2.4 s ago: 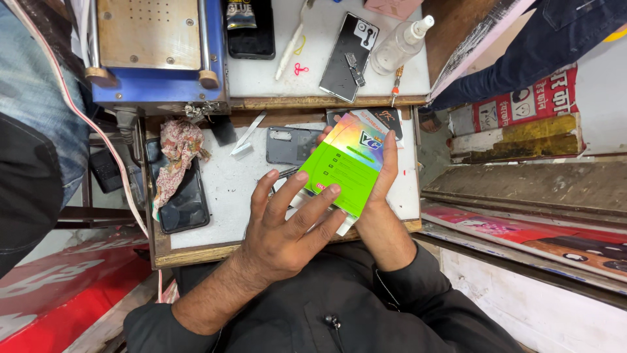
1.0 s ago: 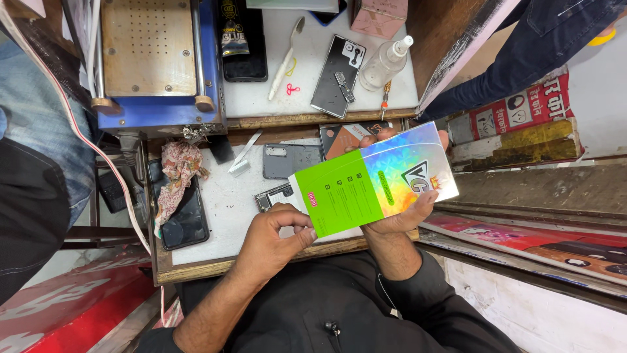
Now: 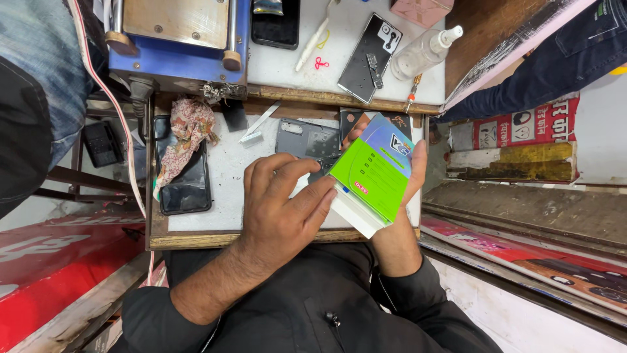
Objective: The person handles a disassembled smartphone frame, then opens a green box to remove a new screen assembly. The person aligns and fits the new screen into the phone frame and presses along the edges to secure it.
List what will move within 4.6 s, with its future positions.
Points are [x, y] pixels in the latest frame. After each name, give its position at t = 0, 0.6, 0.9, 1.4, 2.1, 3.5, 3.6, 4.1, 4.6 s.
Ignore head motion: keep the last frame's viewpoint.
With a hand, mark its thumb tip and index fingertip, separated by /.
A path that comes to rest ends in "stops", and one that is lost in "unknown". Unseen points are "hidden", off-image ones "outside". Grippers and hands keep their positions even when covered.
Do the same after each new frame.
green holographic box: [374, 169] [372, 166] [375, 127] [355, 84] [351, 194] [267, 181] [260, 181] [252, 196] [236, 137]
white and green inner sleeve: hidden hidden hidden hidden hidden hidden hidden [322, 180] [311, 188]
left hand: [328, 192]/[329, 179] [334, 207]/[349, 187] [343, 204]/[358, 188] [336, 128]/[317, 42] [348, 224]/[381, 151] [311, 233]/[275, 120] [306, 232]/[282, 129] [308, 236]/[296, 144] [268, 167]/[252, 100]
right hand: [425, 139]/[363, 122] [426, 135]/[366, 115] [404, 152]/[356, 124] [360, 136]/[358, 113] [331, 236]/[344, 129] [331, 161]/[293, 166] [323, 159]/[281, 165] [333, 151]/[300, 139] [307, 219]/[303, 153]

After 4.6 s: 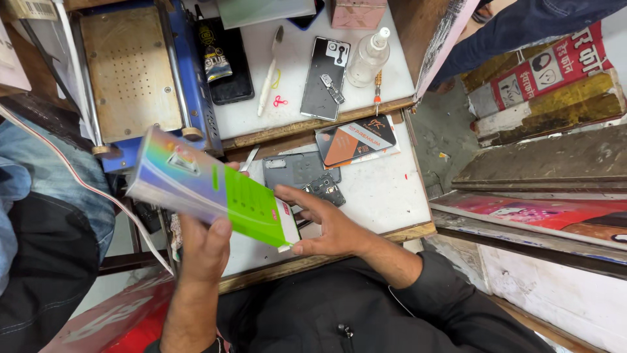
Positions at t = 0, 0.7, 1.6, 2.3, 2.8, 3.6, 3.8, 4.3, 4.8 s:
green holographic box: [214, 194] [290, 77] [288, 83] stops
white and green inner sleeve: [287, 222] [314, 190] [278, 217] [274, 223] [291, 214] [294, 233] [263, 251] [295, 50] [266, 68]
new screen assembly: hidden hidden hidden [320, 196] [333, 174] [350, 176] [359, 178] [361, 194] [320, 200]
left hand: [225, 220]/[211, 161] [298, 50]/[256, 37] [273, 240]/[285, 190] [286, 254]/[272, 195] [297, 255]/[274, 187] [285, 295]/[288, 219] [254, 308]/[247, 230] [320, 123]/[280, 63] [308, 240]/[314, 230]
right hand: [294, 251]/[280, 189] [353, 234]/[320, 205] [327, 190]/[311, 225] [334, 222]/[333, 150] [349, 194]/[338, 143] [390, 142]/[371, 133] [408, 137]/[390, 128] [404, 147]/[386, 136] [351, 150]/[330, 134]

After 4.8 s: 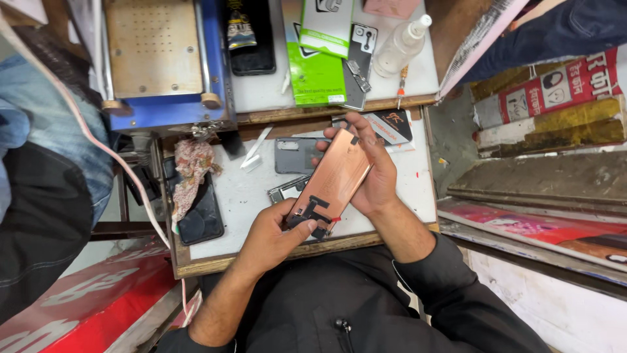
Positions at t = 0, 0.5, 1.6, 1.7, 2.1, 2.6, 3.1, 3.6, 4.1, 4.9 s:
new screen assembly: [331, 184] [333, 216] [227, 219] [219, 221] [220, 232] [258, 218] [296, 191] [302, 188] stops
disassembled phone frame: [289, 190] [289, 190] [289, 190] [289, 190] [294, 207] [327, 193] [336, 184] [338, 183] stops
left hand: [314, 224]/[319, 214] [294, 195]/[296, 186] [188, 210]/[179, 193] [179, 217]/[170, 199] [181, 226]/[172, 210] [236, 201]/[231, 184] [297, 167]/[301, 157] [304, 166]/[304, 157] [304, 171]/[305, 162] [303, 172]/[305, 165]
right hand: [369, 136]/[349, 119] [339, 194]/[321, 197] [314, 215]/[280, 188] [312, 209]/[276, 190] [296, 212]/[281, 195] [335, 182]/[337, 151] [339, 166]/[344, 146] [334, 165]/[341, 151] [331, 167]/[341, 155] [332, 168]/[341, 158]

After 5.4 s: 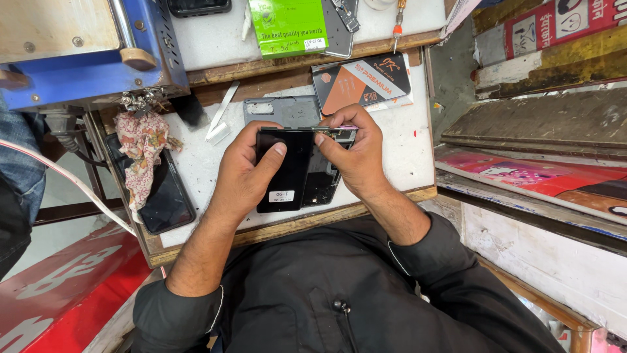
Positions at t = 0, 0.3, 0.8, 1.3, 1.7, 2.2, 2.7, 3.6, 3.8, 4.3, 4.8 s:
new screen assembly: [284, 170] [285, 169] [283, 172] [283, 172] [285, 172] [287, 169] [287, 167] [289, 167] [289, 165] [296, 153] [315, 140]
disassembled phone frame: [325, 167] [326, 167] [327, 167] [325, 168] [325, 168] [327, 168] [326, 167] [329, 167] [330, 166] [333, 162] [341, 171]
left hand: [283, 147]/[285, 136] [284, 147]/[288, 137] [283, 151]/[285, 142] [283, 151]/[286, 142] [284, 151]/[287, 140] [286, 147]/[289, 139] [285, 145]/[288, 136] [288, 147]/[291, 135] [288, 147]/[291, 134] [299, 140]/[300, 118] [252, 155]/[256, 133]
right hand: [318, 138]/[331, 127] [321, 140]/[335, 128] [327, 140]/[334, 127] [319, 142]/[333, 129] [319, 141]/[332, 130] [322, 138]/[346, 127] [320, 140]/[327, 126] [323, 141]/[318, 130] [325, 141]/[319, 129] [327, 123]/[313, 114] [357, 118]/[347, 113]

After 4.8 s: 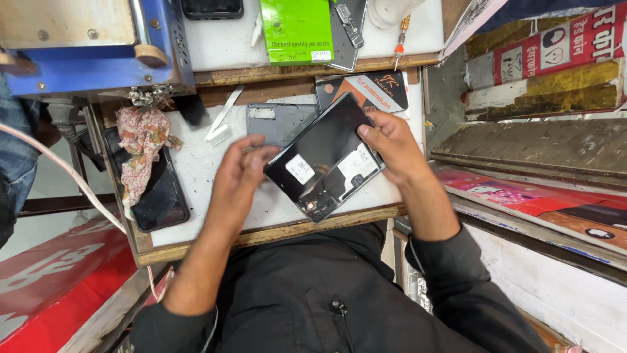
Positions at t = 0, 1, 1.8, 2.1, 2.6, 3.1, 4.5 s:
new screen assembly: [319, 147] [323, 159] [234, 212] [206, 223] [280, 196] [306, 168] [312, 165]
disassembled phone frame: [343, 178] [301, 198] [250, 229] [227, 233] [258, 225] [274, 185] [275, 168]
left hand: [259, 157]/[262, 136] [286, 154]/[293, 141] [220, 164]/[246, 144] [210, 162]/[227, 153] [257, 162]/[268, 145] [290, 148]/[290, 128] [251, 201]/[250, 182]
right hand: [361, 129]/[351, 123] [349, 158]/[301, 160] [301, 215]/[260, 173] [300, 215]/[259, 170] [330, 179]/[291, 166] [348, 198]/[343, 179] [312, 221]/[308, 190]

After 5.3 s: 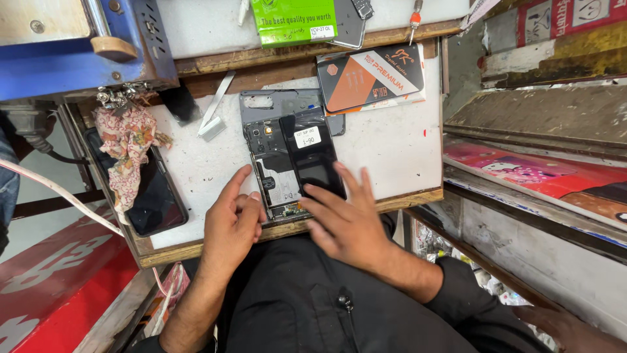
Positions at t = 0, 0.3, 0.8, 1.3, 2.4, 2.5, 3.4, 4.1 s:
right hand: [314, 225]/[307, 200] [283, 232]/[275, 196] [281, 235]/[275, 191] [275, 242]/[277, 187] [274, 246]/[279, 190] [273, 246]/[278, 190] [271, 249]/[275, 192] [272, 250]/[273, 194]

